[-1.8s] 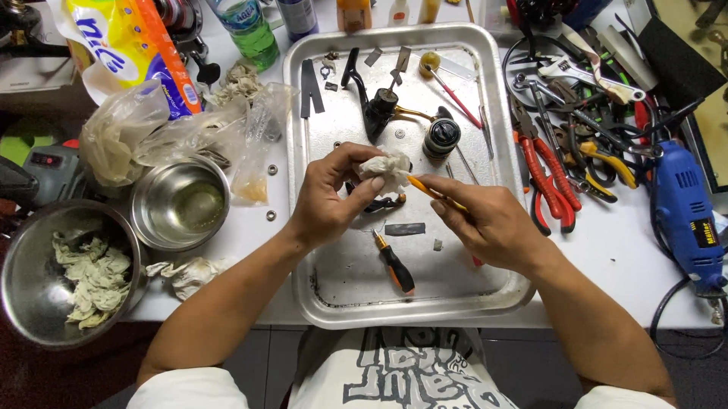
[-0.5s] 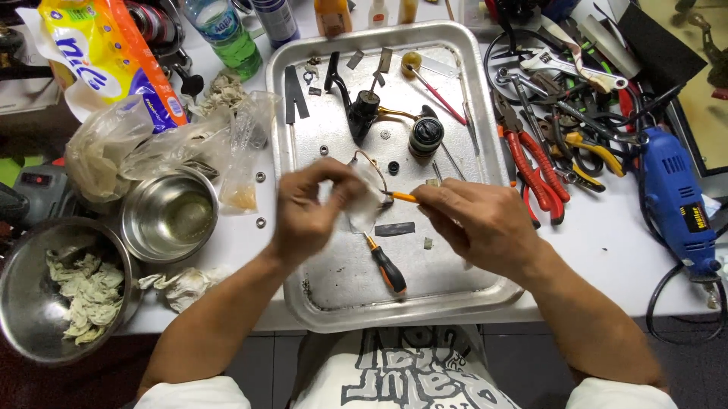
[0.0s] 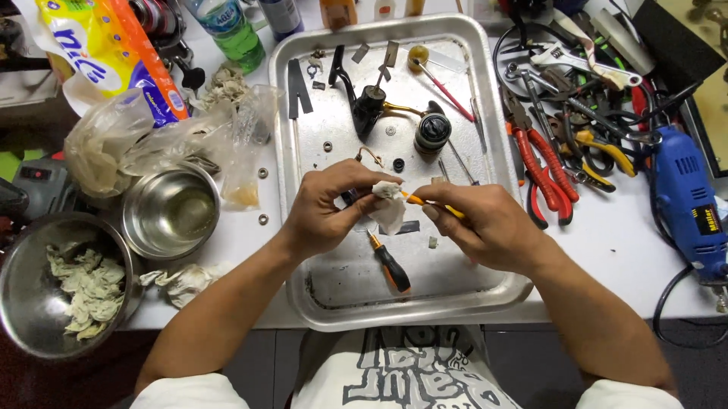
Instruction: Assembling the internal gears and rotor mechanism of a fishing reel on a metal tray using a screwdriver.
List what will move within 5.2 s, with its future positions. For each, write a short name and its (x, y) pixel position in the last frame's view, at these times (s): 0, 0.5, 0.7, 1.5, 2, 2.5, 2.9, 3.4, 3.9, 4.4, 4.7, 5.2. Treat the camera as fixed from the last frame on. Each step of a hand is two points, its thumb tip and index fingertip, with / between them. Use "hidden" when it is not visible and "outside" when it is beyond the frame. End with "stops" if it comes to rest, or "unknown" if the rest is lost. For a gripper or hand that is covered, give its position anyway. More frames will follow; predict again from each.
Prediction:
small crumpled white tissue: (388, 204) (394, 197) (428, 203) (440, 197) (430, 205) stops
yellow screwdriver: (446, 208) (440, 202) (447, 201) (464, 186) (472, 176) (468, 185) (466, 187) (439, 196) (436, 196) (440, 188) (441, 197) (434, 194)
black reel rotor with gold bail wire: (357, 191) (357, 191) (357, 191) (358, 180) (383, 182) (389, 191) (369, 179) (340, 156) (340, 160) (338, 157) stops
left hand: (388, 195)/(397, 177) (390, 194)/(391, 160) (389, 198)/(384, 150) (375, 198)/(356, 127) (361, 180)/(381, 142) (356, 162)/(401, 160) (355, 175)/(385, 157) (335, 163)/(350, 142) (348, 176)/(353, 143) (357, 172)/(352, 137) (362, 181)/(352, 146) (361, 177)/(347, 152)
right hand: (434, 206)/(409, 198) (419, 226)/(414, 178) (423, 214)/(433, 209) (446, 215)/(455, 191) (437, 198)/(432, 158) (432, 197)/(430, 186) (457, 208)/(440, 176) (444, 214)/(424, 176) (446, 215)/(422, 184) (445, 200)/(423, 175) (446, 209)/(420, 184) (435, 201)/(417, 175)

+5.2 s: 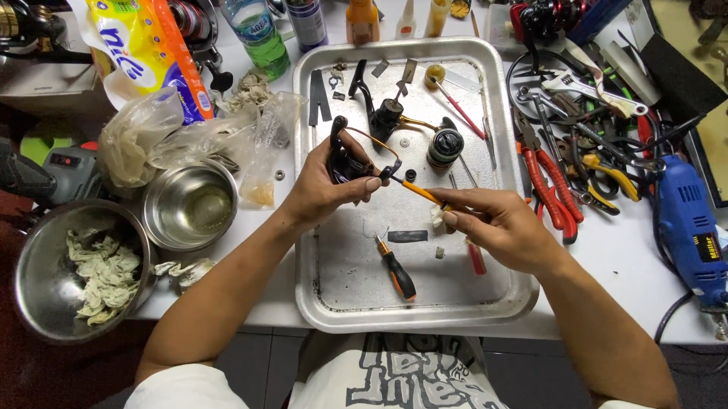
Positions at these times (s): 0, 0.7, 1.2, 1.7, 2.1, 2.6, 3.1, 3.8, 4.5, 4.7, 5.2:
left hand: (377, 185)/(366, 161) (370, 173)/(359, 149) (374, 182)/(367, 151) (371, 180)/(364, 143) (372, 175)/(363, 138) (370, 175)/(359, 137) (376, 184)/(363, 142) (379, 190)/(367, 148) (384, 190)/(370, 149) (381, 187)/(368, 147) (384, 188)/(371, 152)
right hand: (447, 212)/(430, 187) (443, 219)/(426, 189) (454, 205)/(432, 191) (466, 202)/(442, 184) (461, 201)/(445, 188) (466, 195)/(440, 202) (445, 208)/(427, 214) (451, 207)/(453, 207) (444, 207)/(448, 201) (447, 212)/(428, 198) (458, 200)/(433, 181)

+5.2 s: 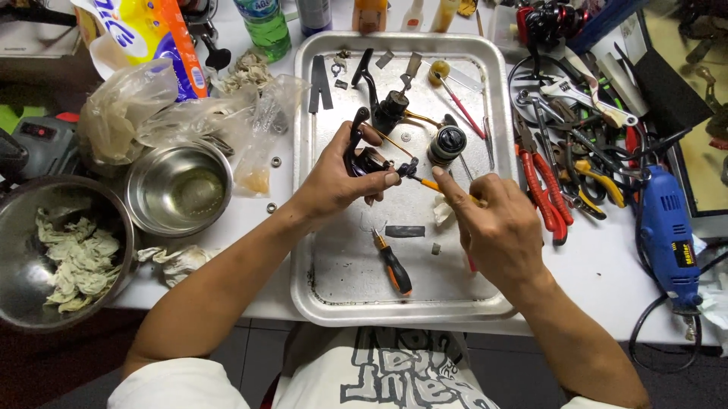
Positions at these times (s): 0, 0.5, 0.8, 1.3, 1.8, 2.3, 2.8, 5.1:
yellow screwdriver: (462, 197) (456, 197) (461, 203) (461, 198) (465, 197) (467, 195) (464, 202) (453, 213)
black reel rotor with gold bail wire: (371, 160) (369, 158) (369, 158) (366, 157) (370, 158) (373, 160) (377, 164) (362, 148)
left hand: (392, 180)/(378, 142) (393, 178)/(387, 142) (389, 178)/(390, 140) (387, 174)/(385, 136) (390, 174)/(386, 140) (394, 179)/(390, 138) (398, 184)/(396, 139) (386, 165)/(378, 117)
right hand: (463, 196)/(439, 175) (456, 207)/(435, 176) (464, 210)/(446, 168) (466, 199)/(460, 166) (453, 200)/(450, 184) (454, 198)/(453, 188) (453, 195)/(450, 192) unknown

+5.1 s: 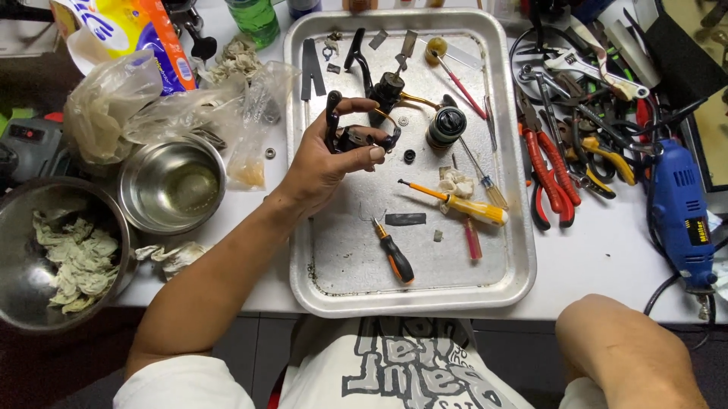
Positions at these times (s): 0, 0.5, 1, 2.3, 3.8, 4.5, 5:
black reel rotor with gold bail wire: (355, 136) (330, 122) (306, 106) (378, 170) (388, 167) (389, 160) (400, 194)
left hand: (380, 154)/(370, 103) (362, 134)/(347, 87) (341, 118)/(323, 69) (396, 186)/(398, 156) (410, 190)/(407, 147) (397, 174)/(406, 136) (415, 223)/(428, 183)

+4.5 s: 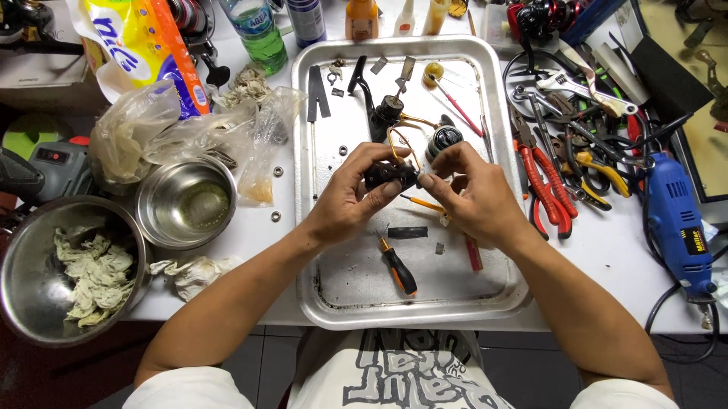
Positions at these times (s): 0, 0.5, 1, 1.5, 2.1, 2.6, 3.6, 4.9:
black reel rotor with gold bail wire: (390, 175) (401, 206) (403, 208) (407, 213) (401, 206) (399, 201) (385, 208) (391, 223)
left hand: (397, 187)/(406, 152) (414, 233)/(426, 195) (420, 230)/(427, 195) (419, 235)/(433, 204) (416, 226)/(430, 197) (411, 220)/(421, 191) (365, 194)/(388, 182) (385, 182)/(399, 210)
right hand: (424, 177)/(432, 166) (438, 164)/(428, 169) (455, 160)/(448, 169) (443, 170)/(434, 175) (472, 157)/(469, 178) (477, 151)/(479, 174) (423, 209)/(432, 207) (467, 178)/(447, 182)

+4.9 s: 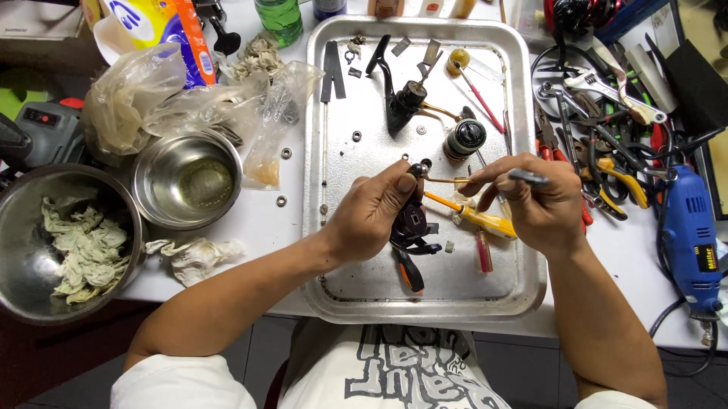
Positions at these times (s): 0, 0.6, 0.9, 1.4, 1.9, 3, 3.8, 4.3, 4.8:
black reel rotor with gold bail wire: (411, 220) (416, 235) (414, 240) (413, 224) (416, 241) (419, 257) (432, 264) (427, 257) (416, 248)
left hand: (410, 177)/(420, 207) (423, 192)/(425, 223) (429, 196)/(430, 224) (419, 180)/(424, 213) (431, 198)/(435, 226) (430, 239)/(450, 228) (440, 245)/(464, 237) (437, 221)/(467, 236) (435, 210)/(459, 224)
right hand: (498, 180)/(473, 181) (510, 155)/(480, 191) (505, 157)/(485, 195) (506, 172)/(486, 192) (516, 157)/(491, 202) (480, 169)/(483, 224) (478, 166)/(469, 212) (489, 157)/(466, 200) (469, 189)/(462, 176)

